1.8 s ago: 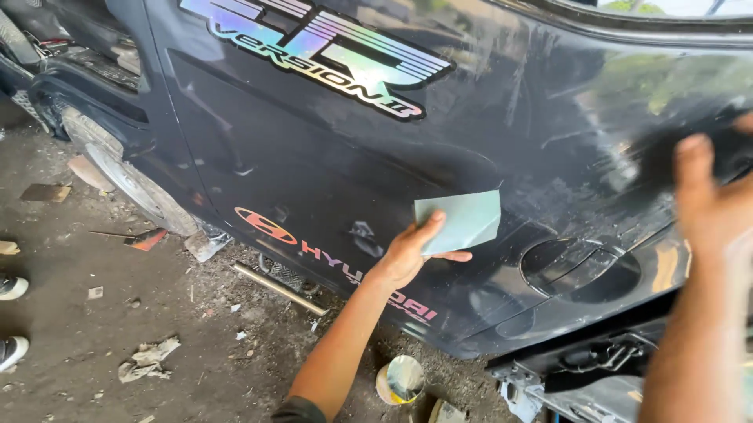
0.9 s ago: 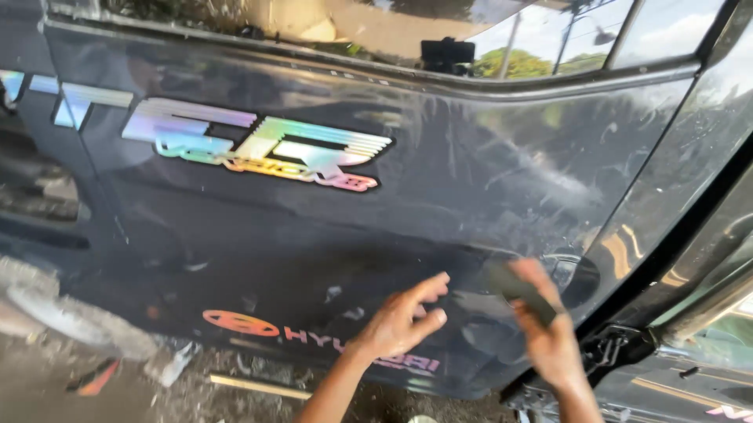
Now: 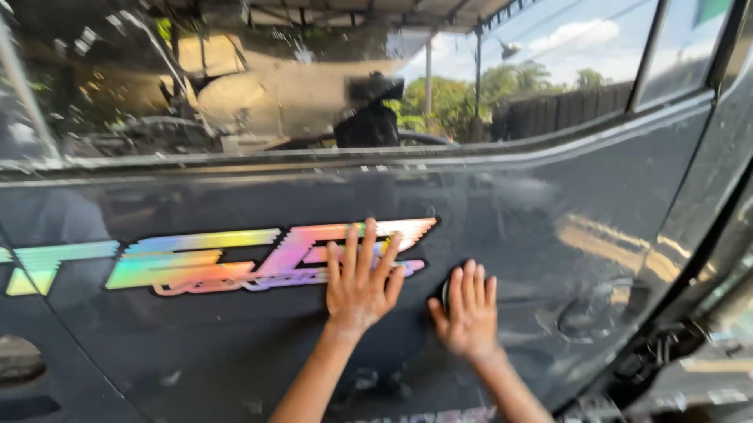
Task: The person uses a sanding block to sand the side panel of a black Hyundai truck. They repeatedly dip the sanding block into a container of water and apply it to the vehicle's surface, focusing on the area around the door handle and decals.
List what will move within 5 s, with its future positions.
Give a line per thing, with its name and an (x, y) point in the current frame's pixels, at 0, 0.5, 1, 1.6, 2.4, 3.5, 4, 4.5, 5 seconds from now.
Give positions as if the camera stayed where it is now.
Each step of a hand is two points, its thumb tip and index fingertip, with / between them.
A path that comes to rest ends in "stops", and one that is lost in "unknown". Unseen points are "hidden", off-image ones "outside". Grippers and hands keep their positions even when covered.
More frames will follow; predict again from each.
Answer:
grey-green sandpaper sheet: (452, 294) (455, 280) (465, 206) (429, 287) hidden hidden (568, 267) (433, 299) (490, 276)
left hand: (402, 265)/(397, 232) (403, 260)/(384, 224) (397, 255)/(379, 219) (397, 254)/(379, 218) (393, 253)/(377, 217) (391, 256)/(379, 216) (396, 257)/(385, 217) (393, 255)/(382, 215) (401, 255)/(390, 215)
right hand: (448, 288)/(483, 257) (440, 281)/(471, 243) (436, 233)/(473, 195) (423, 289)/(457, 245) (432, 298)/(463, 258) (479, 281)/(523, 263) (541, 275)/(581, 260) (438, 297)/(476, 279) (481, 279)/(523, 265)

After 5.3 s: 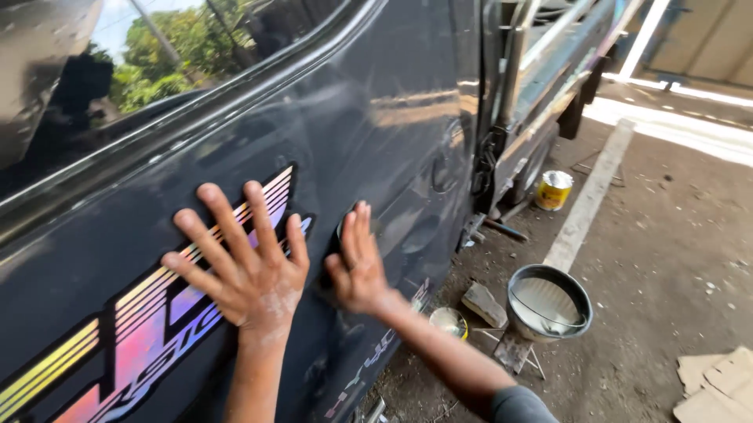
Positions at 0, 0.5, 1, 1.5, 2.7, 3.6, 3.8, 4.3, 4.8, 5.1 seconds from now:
grey-green sandpaper sheet: (346, 230) (398, 164) (428, 146) (400, 188) (411, 152) (437, 118) (403, 167) (439, 108) (400, 162) (433, 90)
left hand: (289, 217)/(244, 180) (287, 215)/(245, 177) (286, 216)/(240, 180) (283, 208)/(225, 179) stops
right hand: (347, 238)/(363, 196) (385, 172)/(411, 142) (409, 154)/(438, 132) (396, 174)/(426, 147) (389, 175)/(416, 146) (413, 142)/(441, 117) (404, 169)/(429, 140) (415, 142)/(438, 119) (381, 191)/(406, 155) (408, 131)/(439, 97)

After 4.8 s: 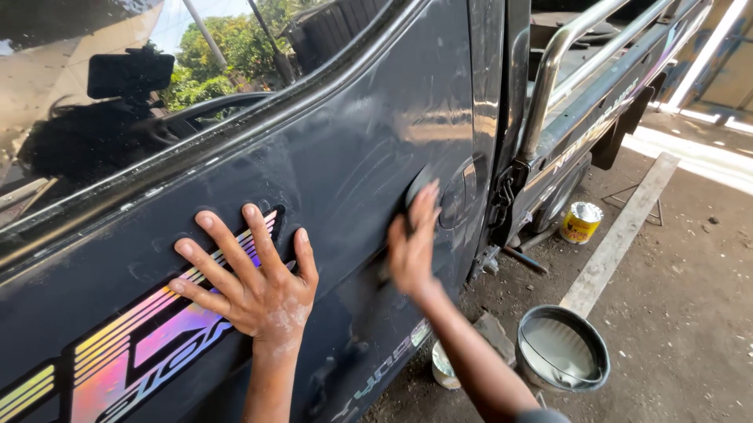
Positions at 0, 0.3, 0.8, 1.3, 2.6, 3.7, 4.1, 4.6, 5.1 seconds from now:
grey-green sandpaper sheet: (419, 194) (458, 125) (396, 213) (378, 178) (242, 151) (344, 199) (378, 151) (407, 22) (424, 2)
left hand: (298, 234)/(245, 204) (299, 237)/(248, 206) (294, 233)/(244, 204) (289, 230)/(239, 202) (252, 243)/(221, 218) (260, 239)/(224, 210) stops
right hand: (397, 221)/(426, 188) (430, 164)/(464, 133) (398, 211)/(427, 170) (370, 193)/(398, 145) (275, 173)/(284, 113) (336, 209)/(360, 153) (363, 174)/(395, 123) (394, 64)/(428, 12) (398, 66)/(427, 8)

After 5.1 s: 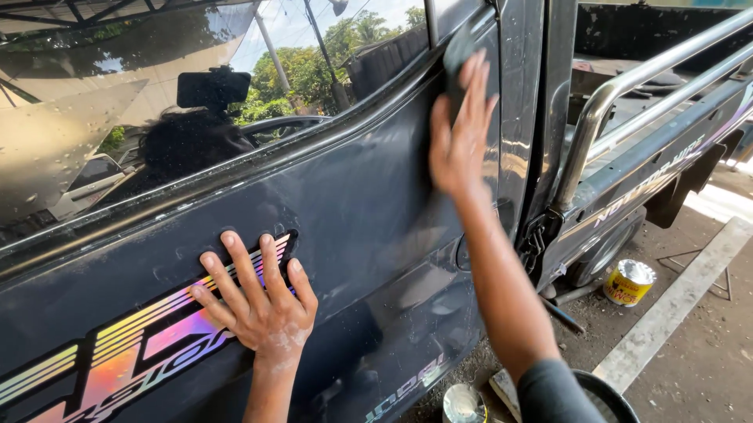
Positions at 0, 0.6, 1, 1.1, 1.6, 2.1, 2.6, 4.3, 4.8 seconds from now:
grey-green sandpaper sheet: (461, 65) (477, 47) (455, 101) (472, 37) (359, 169) (342, 158) (430, 151) hidden hidden
left hand: (291, 263)/(263, 235) (290, 264)/(262, 236) (286, 263)/(258, 236) (287, 263)/(258, 236) (282, 265)/(252, 239) (283, 266)/(251, 240) (305, 264)/(255, 242) (431, 239)/(410, 215) (440, 238)/(420, 214)
right hand: (433, 118)/(464, 70) (454, 101)/(488, 58) (443, 129)/(476, 85) (439, 100)/(473, 55) (371, 181)/(396, 121) (349, 186)/(371, 123) (400, 197)/(435, 156) unknown

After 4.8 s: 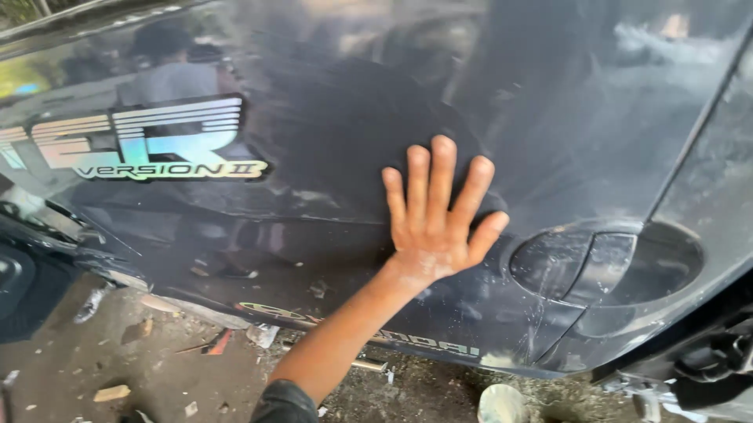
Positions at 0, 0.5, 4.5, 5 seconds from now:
left hand: (501, 212)/(478, 158) (414, 189)/(397, 137) (325, 175)/(296, 129) (317, 161)/(292, 115)

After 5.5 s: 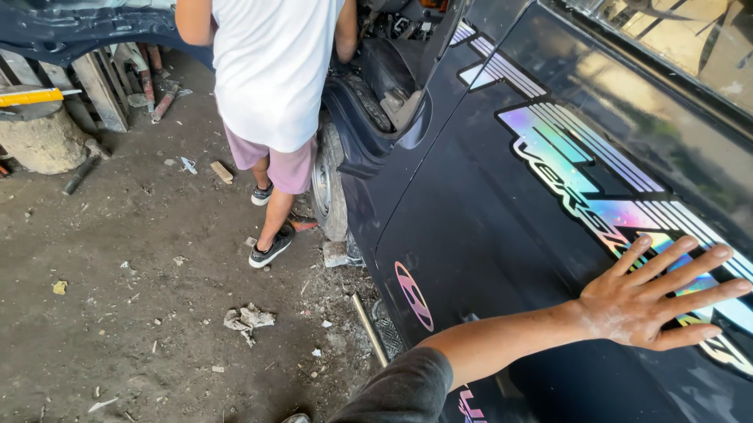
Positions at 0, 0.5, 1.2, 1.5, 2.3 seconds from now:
left hand: (716, 331)/(732, 279) (735, 324)/outside (727, 303)/(751, 254) outside outside

